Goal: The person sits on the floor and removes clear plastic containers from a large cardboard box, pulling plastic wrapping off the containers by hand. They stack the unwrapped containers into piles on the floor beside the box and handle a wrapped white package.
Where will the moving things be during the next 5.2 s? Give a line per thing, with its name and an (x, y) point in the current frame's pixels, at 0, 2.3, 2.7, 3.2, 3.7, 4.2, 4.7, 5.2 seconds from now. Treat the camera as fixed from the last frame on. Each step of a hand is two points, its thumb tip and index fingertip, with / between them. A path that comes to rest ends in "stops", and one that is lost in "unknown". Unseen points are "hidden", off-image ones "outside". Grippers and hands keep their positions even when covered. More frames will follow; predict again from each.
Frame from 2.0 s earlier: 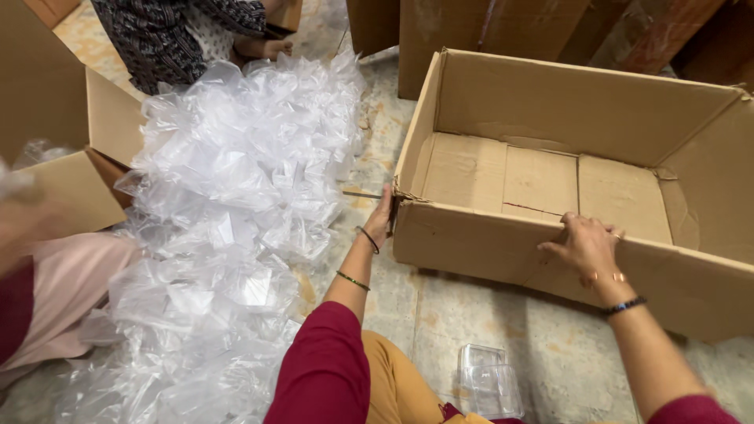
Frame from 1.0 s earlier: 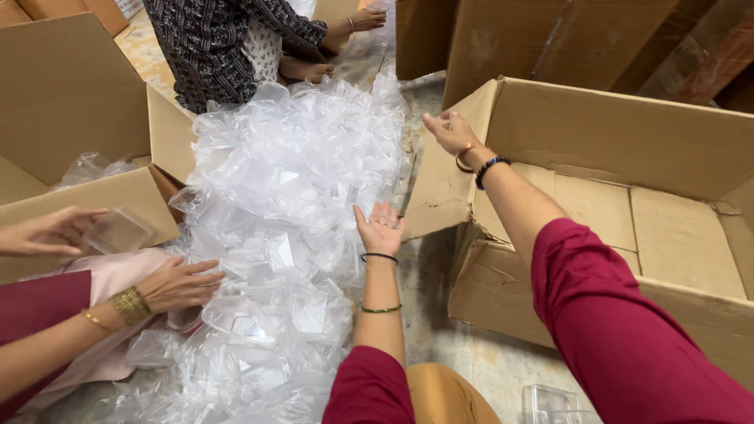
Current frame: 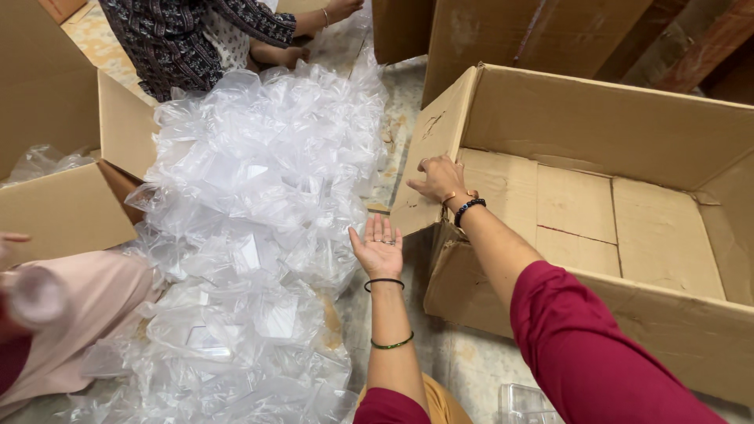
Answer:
large open cardboard box: (591, 214) (618, 294) stops
short stack of clear plastic containers: (527, 406) (527, 406) (527, 406) (527, 406) (527, 406) outside (558, 412) (564, 414)
stack of clear plastic containers: hidden (348, 190) (453, 338) (499, 360) (498, 367) (508, 375) (550, 386) (555, 400)
left hand: (348, 227)/(372, 214) (311, 205)/(344, 197) (414, 306)/(440, 319) (463, 312)/(462, 332) (453, 305)/(456, 335) (461, 314)/(460, 335) (479, 319)/(508, 342) (471, 312)/(506, 339)
right hand: (407, 183)/(420, 171) (367, 211)/(370, 192) (449, 356)/(448, 333) (493, 376)/(490, 361) (541, 413)/(573, 379) (522, 406)/(537, 396) (553, 375)/(560, 369) (555, 402)/(529, 375)

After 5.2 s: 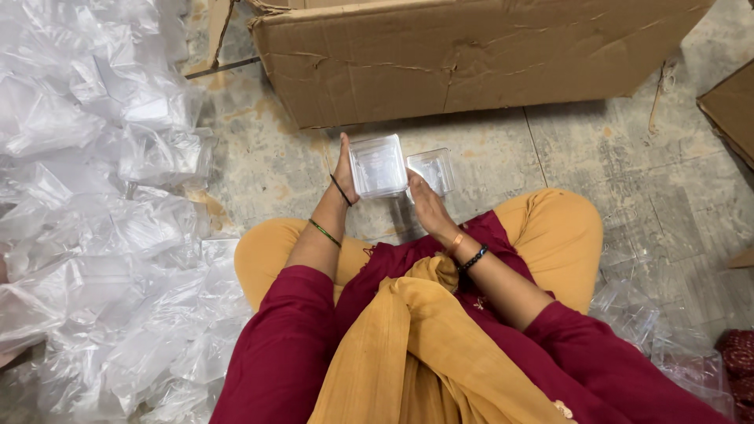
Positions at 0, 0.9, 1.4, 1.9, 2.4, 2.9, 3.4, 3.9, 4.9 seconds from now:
stack of clear plastic containers: hidden hidden hidden hidden outside (429, 77) (449, 151) (436, 169) (436, 169)
stack of clear plastic containers: hidden hidden hidden hidden hidden hidden hidden outside (124, 69)
left hand: (341, 128)/(388, 139) (347, 128)/(389, 139) (352, 125)/(394, 137) (43, 74)/(106, 63) (8, 106)/(49, 61) (376, 139)/(395, 124) (434, 191)/(426, 181) (253, 174)/(278, 153) (107, 126)/(150, 78)
right hand: (415, 171)/(404, 160) (451, 161)/(476, 129) (435, 171)/(455, 148) (391, 97)/(418, 42) outside (446, 114)/(455, 63) (449, 184)/(462, 153) (440, 152)/(468, 85) (97, 50)/outside

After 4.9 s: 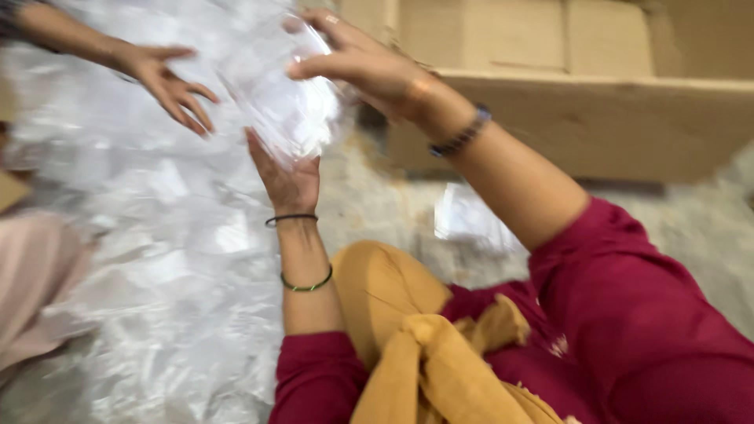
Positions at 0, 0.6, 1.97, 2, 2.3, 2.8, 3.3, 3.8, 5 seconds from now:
stack of clear plastic containers: (500, 230) (500, 230) (533, 194) (536, 192) (536, 186) (558, 183) (578, 188) stops
stack of clear plastic containers: (286, 92) (464, 177) (474, 197) (477, 197) (477, 191) (499, 185) (513, 188) stops
left hand: (243, 135)/(278, 102) (420, 185)/(419, 175) (429, 171)/(462, 177) (429, 172)/(462, 176) (426, 172)/(459, 177) (476, 173)/(473, 163) (309, 141)/(324, 140) (120, 37)/(160, 48) (294, 143)/(316, 144)
right hand: (300, 75)/(295, 29) (472, 167)/(492, 133) (524, 175)/(486, 186) (525, 172)/(486, 183) (530, 166)/(495, 173) (579, 165)/(544, 157) (585, 100)/(588, 69) outside (374, 150)/(364, 148)

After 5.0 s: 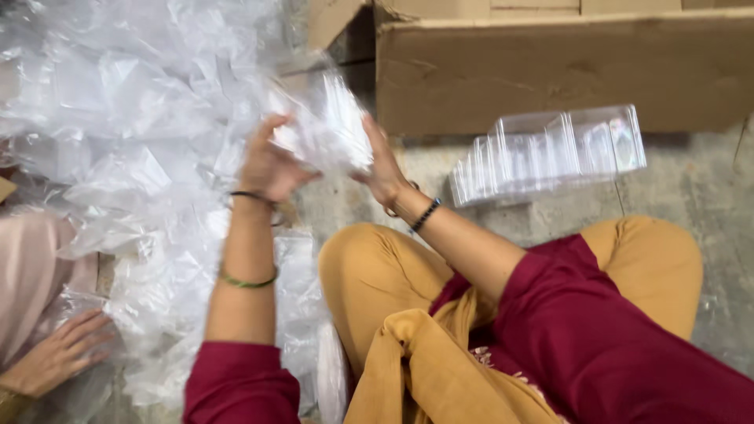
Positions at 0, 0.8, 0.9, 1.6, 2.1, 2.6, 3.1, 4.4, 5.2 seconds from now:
stack of clear plastic containers: (481, 179) (481, 179) (481, 179) (503, 197) (524, 194) (546, 189) stops
stack of clear plastic containers: (601, 144) (601, 144) (601, 144) (618, 145) (646, 145) (672, 145) stops
stack of clear plastic containers: (534, 151) (534, 151) (534, 151) (550, 153) (577, 148) (602, 150) stops
stack of clear plastic containers: (320, 118) (398, 168) (396, 169) (441, 171) (470, 165) (493, 164) stops
stack of clear plastic containers: hidden hidden hidden hidden hidden hidden hidden (325, 68) (420, 180)
left hand: (278, 116)/(303, 115) (357, 131)/(364, 169) (364, 134)/(381, 156) (410, 131)/(456, 146) (432, 123)/(478, 139) (328, 153)/(349, 153) (59, 68)/(125, 62) (252, 103)/(319, 97) (406, 149)/(430, 168)
right hand: (367, 117)/(358, 115) (462, 230)/(458, 228) (477, 244)/(474, 237) (572, 136)/(523, 148) (583, 145)/(545, 152) outside/(739, 149) outside (344, 139)/(314, 49) (428, 218)/(418, 174)

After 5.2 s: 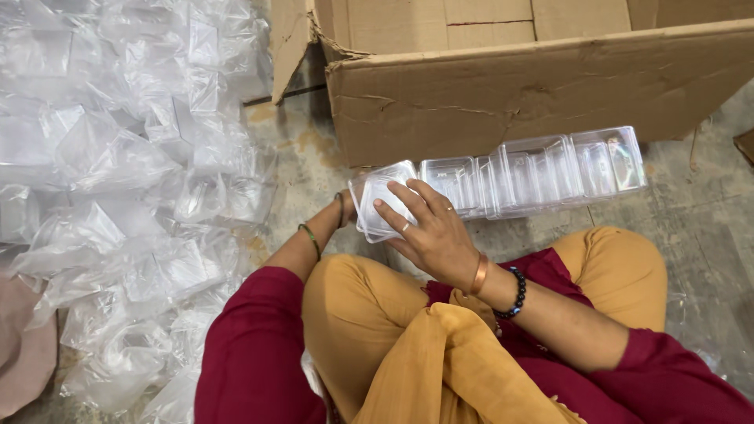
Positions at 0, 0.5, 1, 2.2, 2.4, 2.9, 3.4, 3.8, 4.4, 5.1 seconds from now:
stack of clear plastic containers: (500, 193) (500, 193) (500, 193) (500, 193) (500, 193) (511, 204) (528, 195) (543, 199) stops
stack of clear plastic containers: (606, 164) (606, 164) (606, 164) (606, 164) (606, 164) (610, 154) (623, 146) (651, 147) stops
stack of clear plastic containers: (540, 173) (540, 173) (540, 173) (540, 173) (540, 173) (540, 162) (555, 156) (587, 160) stops
stack of clear plastic containers: (450, 188) (450, 188) (450, 188) (450, 188) (450, 188) (463, 176) (483, 172) (514, 185) stops
stack of clear plastic containers: (386, 201) (380, 202) (379, 200) (392, 192) (385, 190) (398, 190) (411, 188) (428, 196) stops
left hand: (372, 170)/(399, 185) (352, 157)/(398, 176) (347, 154)/(393, 160) (346, 151)/(390, 163) (347, 151)/(393, 165) (360, 148)/(401, 164) (354, 151)/(370, 178) (277, 175)/(299, 175) (290, 165)/(315, 169) (299, 163)/(322, 166)
right hand: (392, 245)/(376, 206) (430, 220)/(442, 159) (388, 255)/(365, 191) (397, 242)/(376, 209) (536, 178)/(554, 149) (542, 200)/(540, 193) (558, 172)/(559, 172) outside/(740, 97) (390, 163)/(405, 103) (351, 224)/(353, 172)

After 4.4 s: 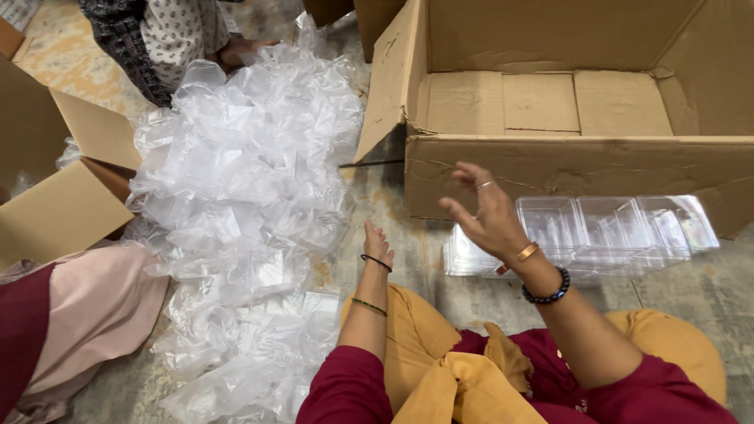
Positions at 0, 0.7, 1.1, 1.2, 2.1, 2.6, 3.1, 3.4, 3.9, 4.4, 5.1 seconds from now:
left hand: (364, 215)/(381, 224) (371, 215)/(388, 224) (368, 229)/(382, 218) (367, 229)/(384, 219) (373, 227)/(397, 221) (371, 222)/(399, 221) (373, 223)/(401, 221) (372, 224)/(401, 221) (334, 216)/(358, 212) (279, 192)/(317, 183) (121, 30)/(165, 33)
right hand: (445, 203)/(462, 164) (406, 255)/(414, 217) (356, 274)/(357, 248) (357, 274)/(356, 251) (363, 274)/(364, 257) (362, 274)/(363, 257) (364, 274)/(364, 257) (364, 275)/(364, 257) (360, 232)/(361, 198) (341, 166)/(346, 123) outside

